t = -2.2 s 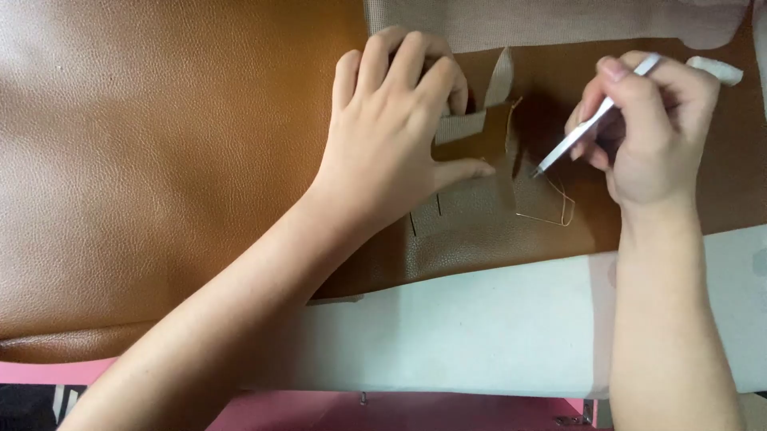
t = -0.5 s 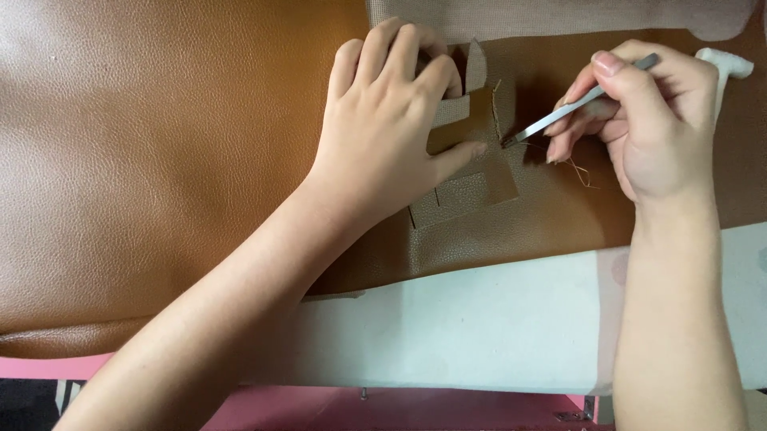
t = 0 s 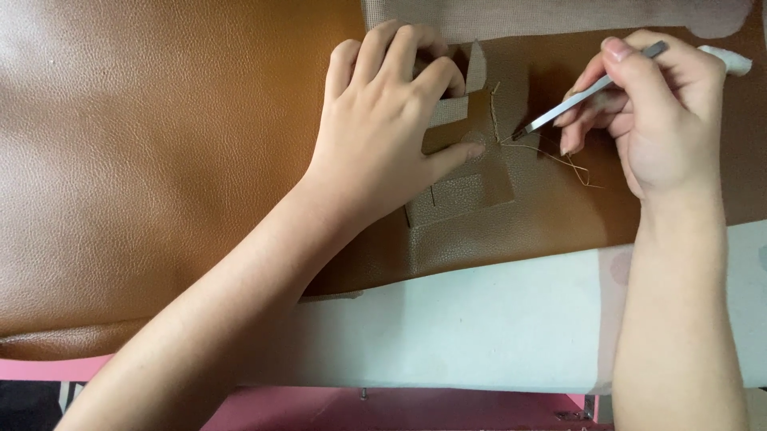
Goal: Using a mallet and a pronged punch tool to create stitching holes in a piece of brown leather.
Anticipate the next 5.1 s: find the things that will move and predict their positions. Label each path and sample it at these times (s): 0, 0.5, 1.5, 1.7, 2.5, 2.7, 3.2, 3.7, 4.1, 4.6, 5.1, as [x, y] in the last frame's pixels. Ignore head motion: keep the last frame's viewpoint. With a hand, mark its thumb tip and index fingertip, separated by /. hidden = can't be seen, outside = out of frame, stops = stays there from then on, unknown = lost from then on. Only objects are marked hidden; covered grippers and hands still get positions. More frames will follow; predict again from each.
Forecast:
metal pronged punch: [588, 91] [591, 95] [575, 110] [569, 111] [569, 113] [569, 112] [568, 110] [566, 108] [567, 113] [570, 116] [576, 123]
left hand: [480, 151]/[448, 94] [478, 154]/[445, 99] [479, 165]/[445, 110] stops
right hand: [607, 45]/[587, 86] [603, 49]/[595, 94] [592, 72]/[570, 107] [586, 75]/[562, 107] [582, 77]/[565, 107] [582, 76]/[564, 108] [583, 74]/[568, 105] [580, 70]/[567, 104] [580, 76]/[565, 108] [574, 81]/[555, 117] [574, 87]/[560, 124]

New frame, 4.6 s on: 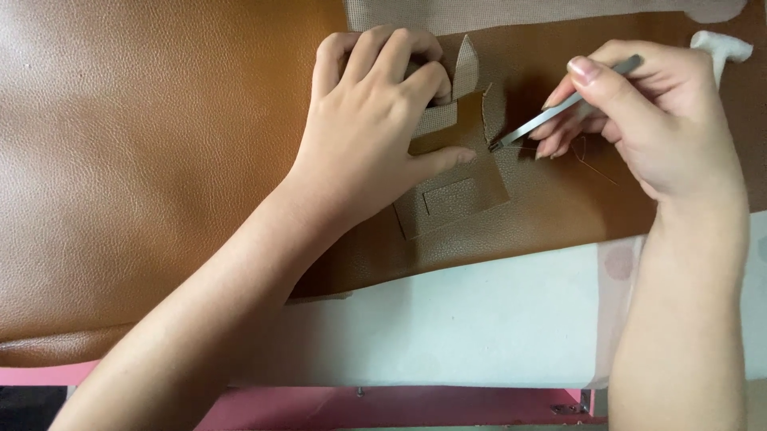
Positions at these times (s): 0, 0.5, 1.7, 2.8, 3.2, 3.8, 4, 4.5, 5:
metal pronged punch: [566, 103] [571, 110] [551, 122] [508, 119] [494, 106] [513, 111] [515, 121] [519, 125] [525, 117]
white mallet: [718, 62] [718, 62] [718, 62] [718, 62] [718, 62] [718, 62] outside [694, 198] [639, 195]
left hand: [472, 160]/[431, 98] [471, 157]/[431, 99] [540, 149]/[555, 97] [507, 108]/[508, 91] [482, 101]/[470, 84] [510, 131]/[503, 103] [514, 139]/[505, 121] [514, 143]/[505, 117] [507, 141]/[500, 114]
right hand: [569, 65]/[550, 104] [569, 71]/[555, 112] [501, 119]/[514, 142] outside outside [670, 124]/[695, 158] outside/[734, 184] [719, 288]/[645, 290] [675, 275]/[611, 279]

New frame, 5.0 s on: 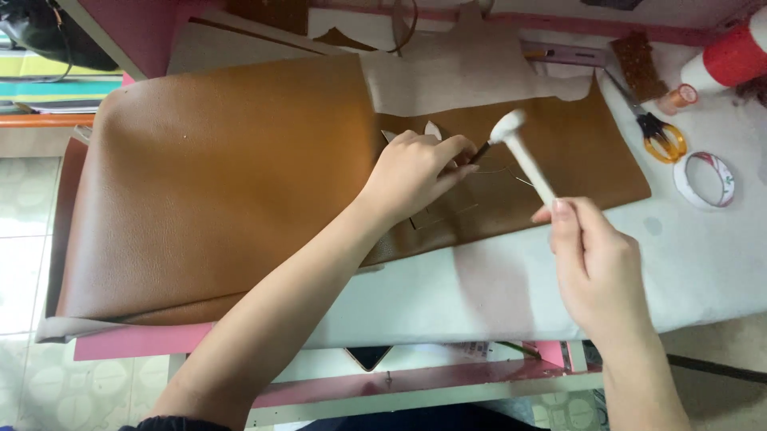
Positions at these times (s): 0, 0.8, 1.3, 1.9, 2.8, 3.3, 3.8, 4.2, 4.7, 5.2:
metal pronged punch: [478, 153] [484, 159] [482, 159] [477, 165] [489, 160] [483, 162] [480, 165] [485, 193] [479, 163] [465, 136]
white mallet: [531, 170] [625, 144] [577, 176] [513, 201] [548, 193] [542, 188] [590, 194] [572, 188] [583, 203] [604, 150]
small brown leather piece with ears: [443, 195] [443, 195] [443, 195] [443, 195] [443, 195] [443, 195] [443, 195] [426, 150] [424, 153] [437, 175]
left hand: [470, 167]/[464, 154] [476, 166]/[461, 160] [472, 169]/[465, 161] [473, 170]/[467, 160] [471, 168]/[462, 163] [468, 168]/[462, 164] [466, 172]/[461, 166] [450, 174]/[454, 173] [458, 168]/[452, 162] [452, 156]/[449, 148]
right hand: [563, 212]/[540, 229] [672, 201]/[631, 219] [601, 207]/[560, 233] [515, 249]/[479, 268] [554, 257]/[531, 294] [553, 242]/[535, 292] [584, 259]/[544, 298] [587, 253]/[550, 296] [597, 258]/[545, 284] [553, 167]/[546, 169]

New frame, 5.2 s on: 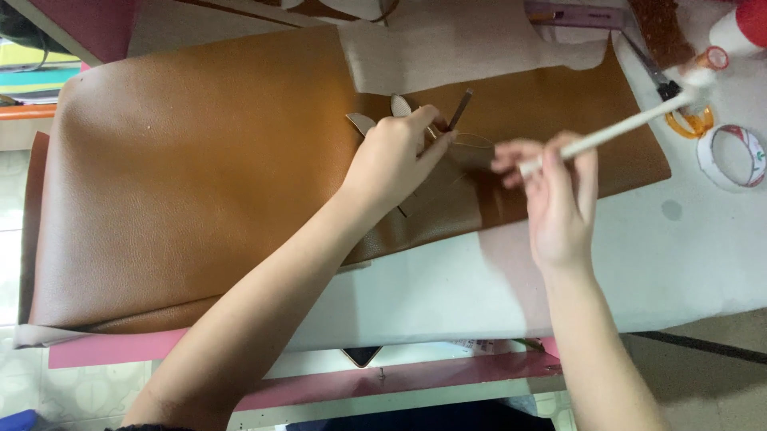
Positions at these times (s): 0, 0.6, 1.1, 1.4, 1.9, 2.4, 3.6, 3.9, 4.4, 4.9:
metal pronged punch: [458, 115] [481, 115] [489, 122] [488, 124] [488, 121] [492, 119] [490, 111] [487, 108] [490, 108] [493, 111]
white mallet: [617, 128] [567, 85] [588, 82] [579, 77] [568, 79] [564, 87] [551, 93] [541, 91] [535, 91] [537, 83]
left hand: [443, 138]/[440, 130] [442, 156]/[449, 127] [440, 168]/[420, 129] [439, 169]/[418, 142] [446, 167]/[411, 159] [446, 166]/[415, 156] [446, 165]/[416, 155] [447, 165]/[416, 154] [433, 116]/[417, 132] [440, 82]/[441, 77]
right hand: [556, 149]/[549, 151] [476, 121]/[517, 131] [490, 118]/[538, 117] [488, 118]/[536, 115] [484, 124]/[530, 119] [487, 120]/[534, 115] [481, 116]/[526, 118] [477, 119]/[516, 123] [474, 124]/[516, 130] [477, 125]/[519, 134]

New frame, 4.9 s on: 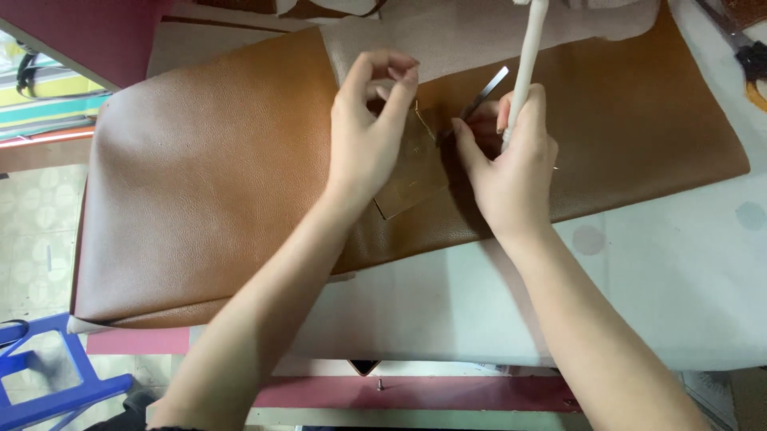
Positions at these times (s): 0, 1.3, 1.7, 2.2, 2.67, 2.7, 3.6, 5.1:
metal pronged punch: [475, 103] [423, 118] [417, 121] [408, 128] [403, 132] [402, 132] [401, 130] [414, 136]
white mallet: [525, 66] [607, 49] [609, 43] [594, 38] [526, 75] [524, 75] [517, 78] [513, 77]
left hand: [409, 76]/[412, 70] [425, 106]/[423, 120] [421, 115]/[425, 129] [415, 121]/[434, 131] [411, 127]/[426, 130] [411, 126]/[427, 130] [411, 125]/[426, 130] [430, 138]/[439, 130]
right hand: [461, 120]/[503, 129] [597, 83]/[564, 115] [615, 80]/[559, 96] [583, 76]/[557, 118] [478, 150]/[511, 140] [478, 155]/[509, 141] [477, 156]/[510, 143] [469, 158]/[507, 144]

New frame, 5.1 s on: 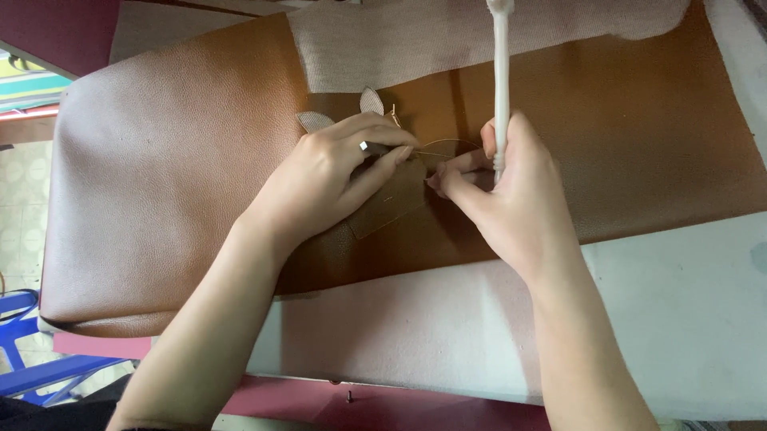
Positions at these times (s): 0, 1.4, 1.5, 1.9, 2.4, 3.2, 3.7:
metal pronged punch: [383, 150] [436, 132] [453, 124] [455, 128] [445, 130] [407, 130] [405, 129]
white mallet: [501, 86] [523, 74] [545, 68] [551, 65] [515, 74] [526, 113] [575, 123]
left hand: [400, 154]/[414, 143] [422, 156]/[425, 156] [396, 155]/[412, 149] [339, 95]/[365, 83] [361, 122]/[387, 105] [406, 133]/[411, 110] [410, 140]/[415, 123]
right hand: [448, 175]/[490, 164] [422, 129]/[468, 148] [438, 119]/[494, 140] [452, 113]/[504, 137] [435, 128]/[474, 151] [501, 165]/[491, 164] [530, 199]/[525, 180]

